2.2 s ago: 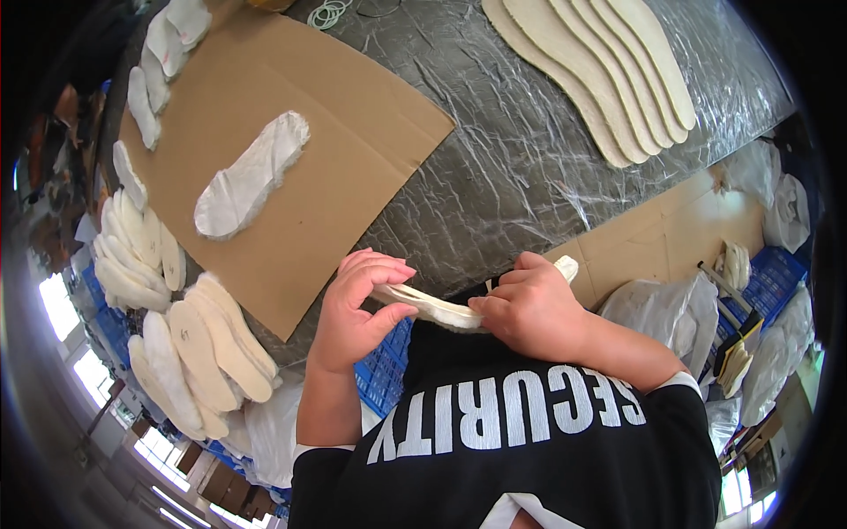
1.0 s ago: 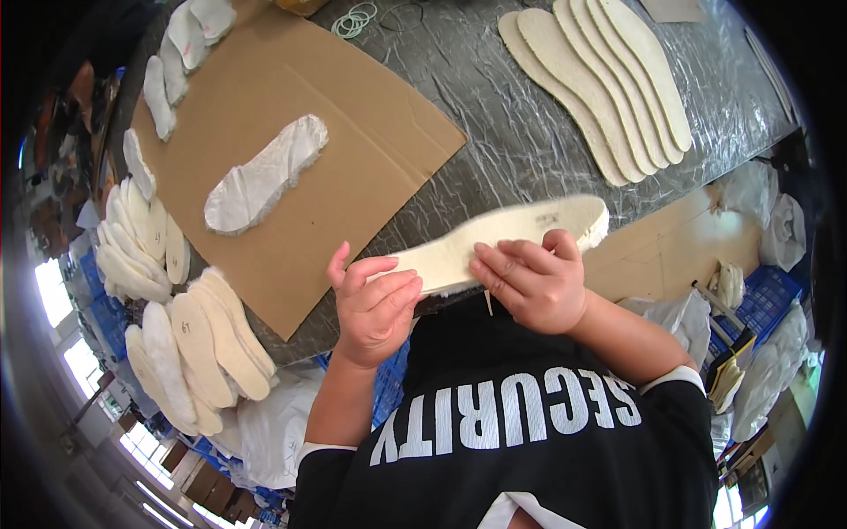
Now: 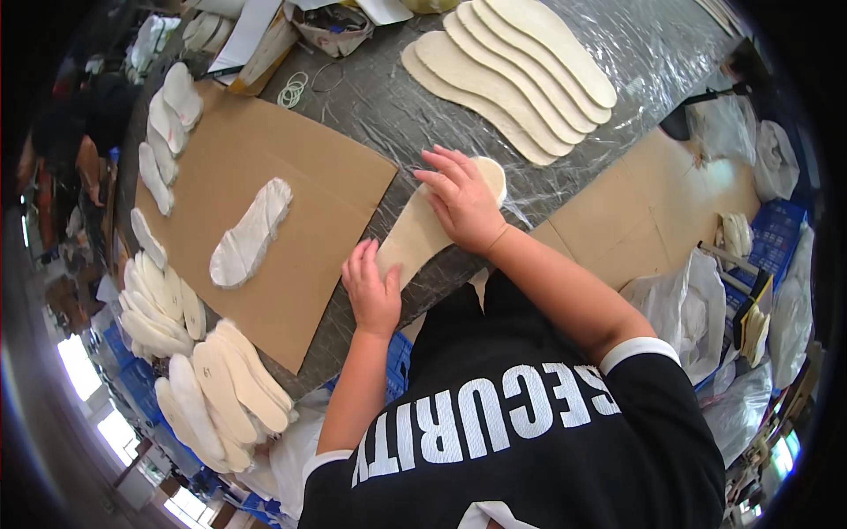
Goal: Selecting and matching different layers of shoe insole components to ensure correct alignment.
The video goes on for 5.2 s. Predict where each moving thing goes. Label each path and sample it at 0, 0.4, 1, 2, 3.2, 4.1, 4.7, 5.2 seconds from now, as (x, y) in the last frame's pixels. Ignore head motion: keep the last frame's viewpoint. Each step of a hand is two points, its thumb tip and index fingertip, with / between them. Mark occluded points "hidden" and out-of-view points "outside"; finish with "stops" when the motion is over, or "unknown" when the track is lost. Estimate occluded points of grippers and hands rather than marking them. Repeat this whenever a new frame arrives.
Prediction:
assembled fleece and felt insole: (426, 225) (443, 213) (428, 224) (411, 220) (229, 375) (228, 384) stops
white fleece insole layer: (251, 234) (251, 234) (251, 234) (251, 234) (237, 251) (379, 248) (436, 199) (436, 199)
left hand: (402, 271)/(373, 238) (413, 290)/(389, 256) (419, 276)/(425, 271) (425, 268)/(425, 268) (274, 374)/(245, 373) (391, 230)/(394, 204) (432, 159)/(428, 150) (555, 135)/(553, 103)
right hand: (427, 199)/(417, 173) (463, 242)/(466, 240) (431, 263)/(428, 267) (395, 232)/(369, 199) (323, 197)/(290, 179) (434, 287)/(425, 264) (518, 140)/(524, 110) (580, 79)/(589, 84)

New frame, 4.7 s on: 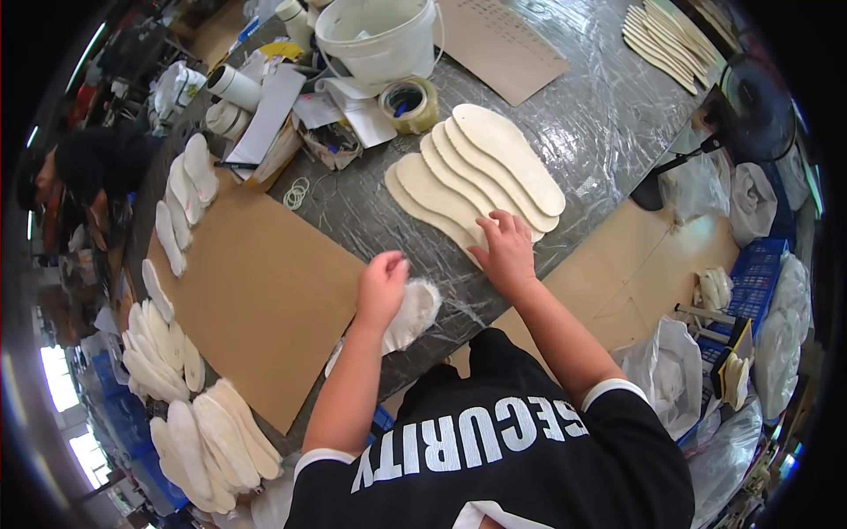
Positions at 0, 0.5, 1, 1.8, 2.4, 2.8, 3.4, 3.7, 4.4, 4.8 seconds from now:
white fleece insole layer: (397, 324) (397, 324) (397, 324) (422, 299) (416, 312) (419, 313) (420, 317) (421, 317) (419, 318) (427, 317)
cream felt insole marked 6T: (511, 156) (514, 164) (592, 170) (384, 327) (373, 321) (376, 326) (382, 326) stops
left hand: (404, 267)/(402, 258) (512, 240)/(511, 211) (498, 173)/(509, 187) (389, 382)/(357, 339) (380, 377)/(351, 331) (380, 382)/(353, 332) (384, 381)/(360, 329) (382, 381)/(359, 328) (380, 375)/(363, 326) (387, 373)/(370, 325)
right hand: (478, 248)/(484, 221) (535, 186)/(544, 189) (573, 231)/(575, 203) (434, 309)/(438, 300) (425, 307)/(426, 315) (420, 303)/(416, 309) (417, 304)/(411, 309) (415, 303)/(411, 308) (416, 301)/(412, 306) (431, 298)/(424, 302)

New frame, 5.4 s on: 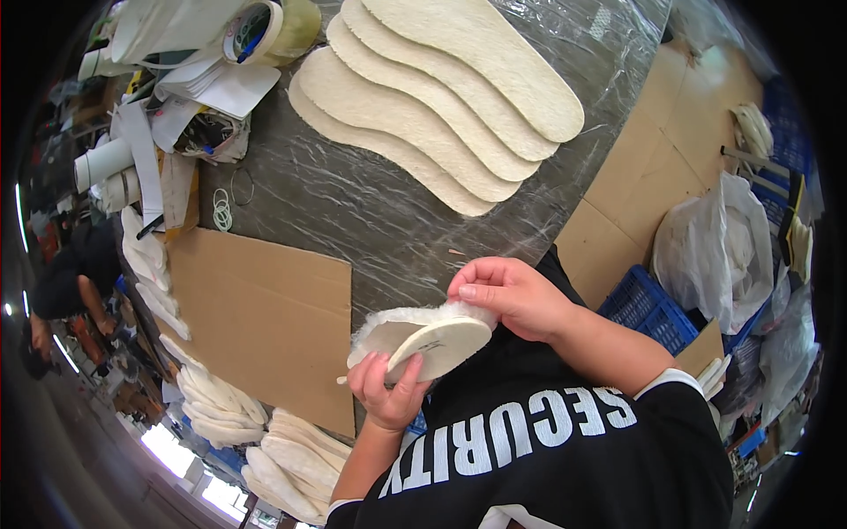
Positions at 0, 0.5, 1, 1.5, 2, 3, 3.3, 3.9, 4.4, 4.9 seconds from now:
white fleece insole layer: (394, 331) (402, 332) (400, 316) (421, 291) (443, 255) (441, 267) stops
cream felt insole marked 6T: (430, 349) (438, 355) (439, 345) (450, 325) (447, 300) (418, 276) (413, 276) (415, 275) stops
left hand: (428, 369)/(419, 356) (424, 372)/(423, 370) (434, 366)/(413, 346) (447, 358)/(434, 325) (461, 347)/(426, 293) (439, 325)/(394, 266) (429, 330)/(390, 262) (425, 313)/(391, 259) (416, 307)/(391, 260) (426, 306)/(397, 261)
right hand: (460, 290)/(452, 290) (449, 299)/(459, 310) (450, 292)/(457, 303) (507, 254)/(488, 265) (510, 286)/(506, 238) (472, 329)/(463, 313) (454, 339)/(442, 328) (447, 342)/(432, 323) (447, 342)/(432, 324) (450, 348)/(438, 328)

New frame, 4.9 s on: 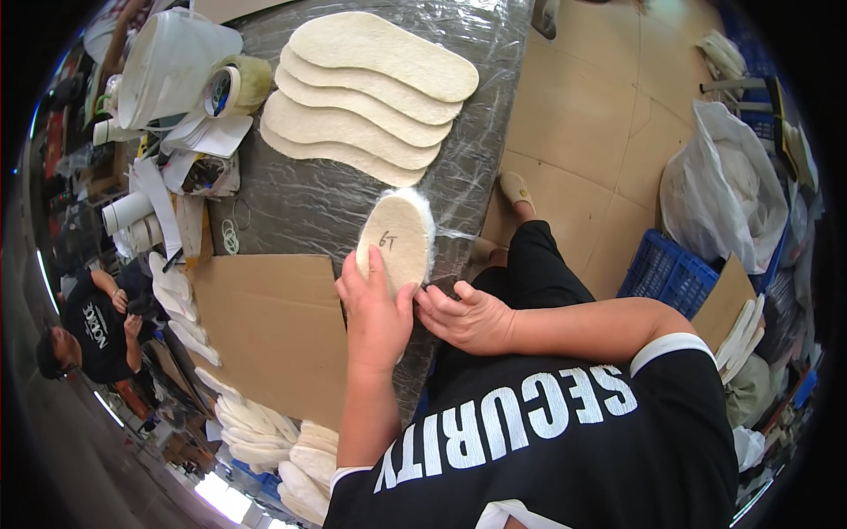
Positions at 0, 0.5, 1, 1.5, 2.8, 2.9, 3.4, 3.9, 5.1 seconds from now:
white fleece insole layer: (427, 258) (427, 258) (427, 258) (427, 258) (429, 281) (431, 280) (422, 269) (420, 267) (431, 269)
cream felt insole marked 6T: (394, 259) (403, 255) (404, 267) (407, 275) (387, 275) (384, 276) (369, 292) stops
left hand: (406, 289)/(371, 251) (421, 285)/(379, 249) (417, 288)/(375, 263) (389, 291)/(387, 293) (382, 334)/(386, 326) (386, 331)/(391, 325) (380, 329)/(388, 327) (377, 328)/(385, 326) (382, 327)/(394, 323)
right hand: (441, 329)/(425, 310) (443, 348)/(442, 333) (452, 306)/(370, 261) (443, 303)/(399, 258) (406, 323)/(372, 323) (402, 319)/(376, 320) (380, 316)/(372, 312) (377, 312)/(371, 308) (386, 320)/(380, 313)

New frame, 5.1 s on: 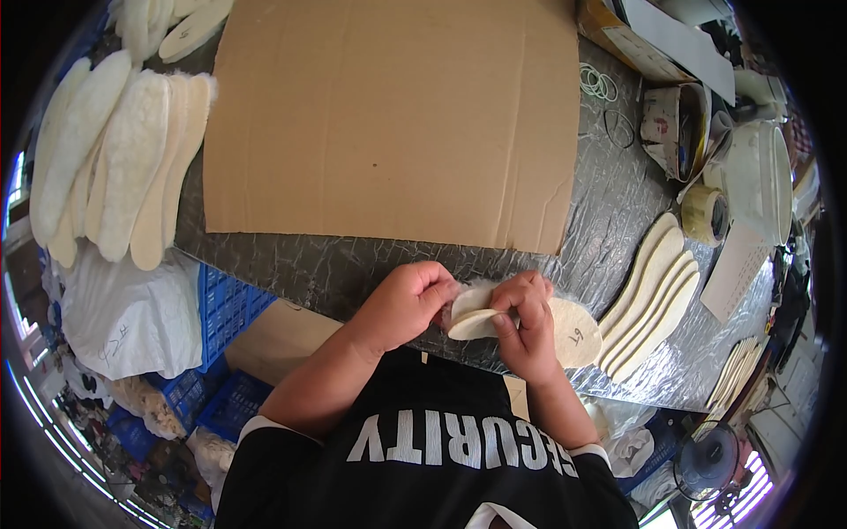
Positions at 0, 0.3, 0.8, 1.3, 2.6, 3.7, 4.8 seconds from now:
left hand: (459, 289)/(460, 300) (447, 277)/(448, 290) (456, 285)/(452, 295) (452, 307)/(456, 308) (457, 315)/(455, 317) (453, 316)/(449, 319) (443, 311)/(455, 299)
right hand: (485, 316)/(497, 313) (490, 322)/(500, 319) (490, 311)/(495, 308) (485, 309)/(490, 305) (483, 307)/(491, 301) (482, 309)/(489, 304) (494, 298)/(498, 299)

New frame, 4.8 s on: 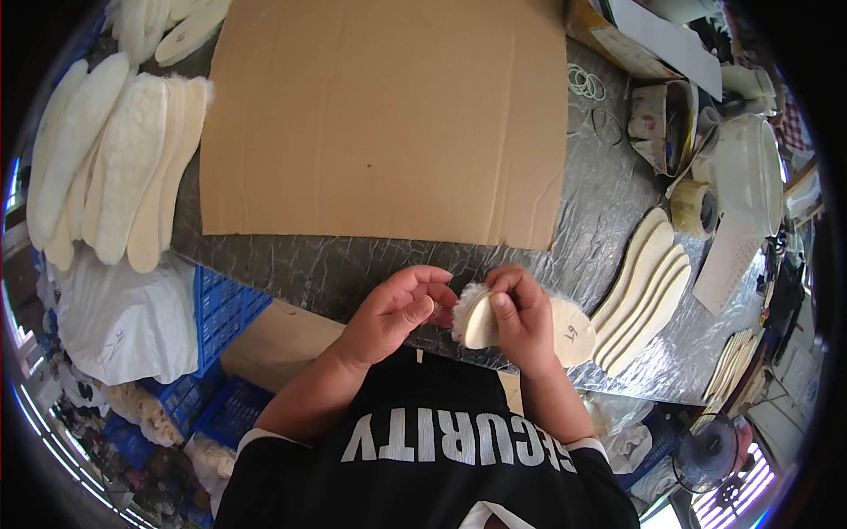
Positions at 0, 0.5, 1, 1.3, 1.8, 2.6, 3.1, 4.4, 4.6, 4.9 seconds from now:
white fleece insole layer: (470, 303) (479, 280) (472, 275) (472, 274) (471, 273) (441, 289) (446, 299) (468, 363) (458, 359) (457, 328)
cream felt insole marked 6T: (540, 325) (538, 318) (534, 316) (530, 317) (518, 317) (478, 312) (476, 317) (470, 332) (464, 343) (466, 302)
left hand: (437, 308)/(449, 296) (464, 312)/(460, 307) (452, 307)/(452, 306) (455, 304)/(452, 302) (455, 311)/(447, 300) (431, 321)/(422, 278) (418, 320)/(407, 301) (423, 340)/(429, 284) (418, 325)/(431, 295) (409, 301)/(408, 266)
right hand: (487, 294)/(491, 296) (499, 262)/(494, 268) (495, 264)/(494, 273) (496, 265)/(494, 271) (490, 275)/(497, 278) (437, 306)/(448, 277) (449, 319)/(462, 279) (463, 287)/(445, 307) (447, 307)/(426, 312) (480, 370)/(477, 327)

